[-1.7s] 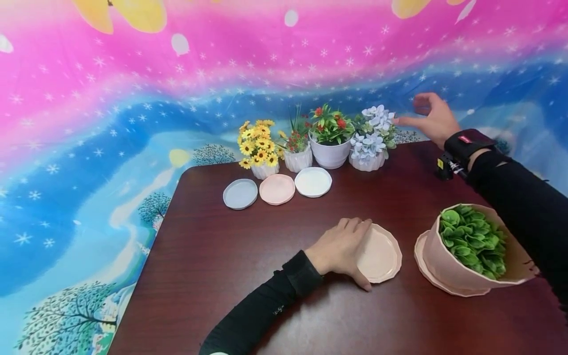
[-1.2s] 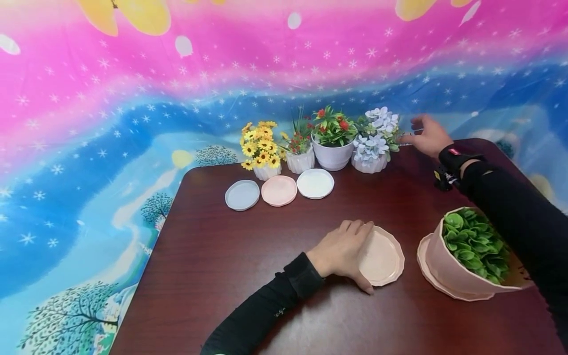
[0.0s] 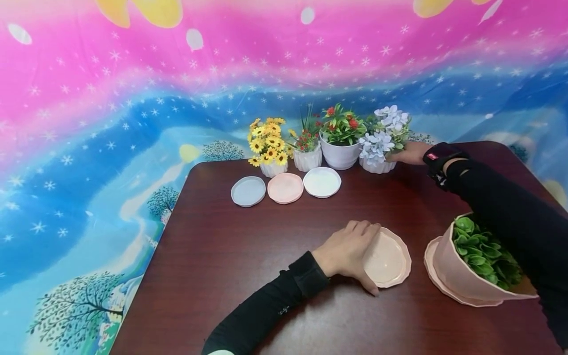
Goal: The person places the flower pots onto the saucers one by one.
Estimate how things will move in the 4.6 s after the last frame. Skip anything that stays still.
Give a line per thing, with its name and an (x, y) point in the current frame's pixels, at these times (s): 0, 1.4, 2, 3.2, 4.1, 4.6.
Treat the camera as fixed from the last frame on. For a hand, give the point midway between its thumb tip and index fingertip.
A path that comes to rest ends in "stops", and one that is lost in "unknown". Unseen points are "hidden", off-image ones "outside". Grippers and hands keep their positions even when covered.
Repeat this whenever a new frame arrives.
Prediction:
white pot with pale blue flowers: (382, 144) (378, 142) (379, 141) (379, 140) (386, 126) hidden
right hand: (399, 150) (385, 145) (389, 141) (389, 144) (398, 128) unknown

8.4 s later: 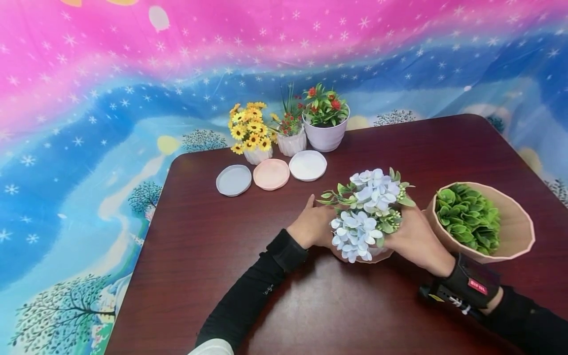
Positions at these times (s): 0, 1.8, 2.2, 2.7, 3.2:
white pot with pale blue flowers: (367, 217) (393, 225) hidden hidden hidden
medium peach saucer: (365, 248) (367, 232) (374, 234) (379, 235) (382, 236)
large peach pot with green leaves: (478, 224) (496, 221) (500, 222) (505, 222) (509, 223)
left hand: (349, 232) (352, 235) (350, 231) (328, 196) (316, 165)
right hand: (374, 215) (400, 231) unknown

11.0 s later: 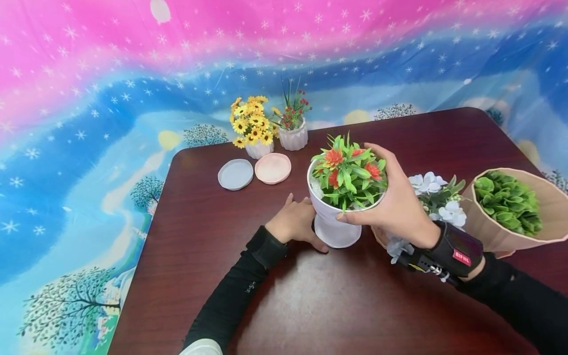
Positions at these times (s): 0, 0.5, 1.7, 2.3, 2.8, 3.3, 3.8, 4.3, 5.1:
lavender pot with red flowers: (346, 186) (343, 199) (346, 206) stops
small pink saucer: (272, 168) (272, 168) (272, 168) (277, 165) (278, 165) (278, 167) (274, 168) (274, 194) (278, 224)
left hand: (331, 226) (326, 223) (317, 211) (279, 165) (280, 168) (279, 166) (277, 168) (275, 197) (281, 225)
right hand: (357, 179) (352, 193) (355, 205) (376, 212) (404, 219) (405, 222) (411, 209) (418, 206) (463, 181)

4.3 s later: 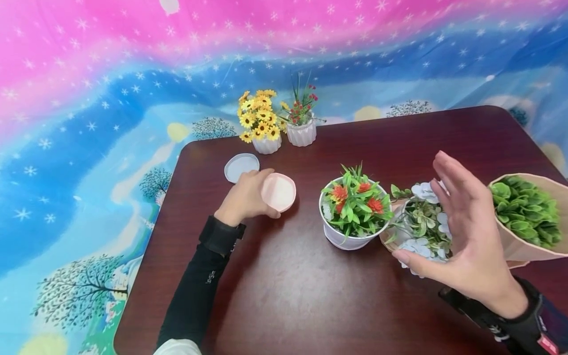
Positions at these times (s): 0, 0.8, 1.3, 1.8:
small pink saucer: (278, 192) (283, 222) stops
left hand: (280, 194) (285, 223) (287, 227) (286, 227)
right hand: (426, 213) (477, 189) unknown

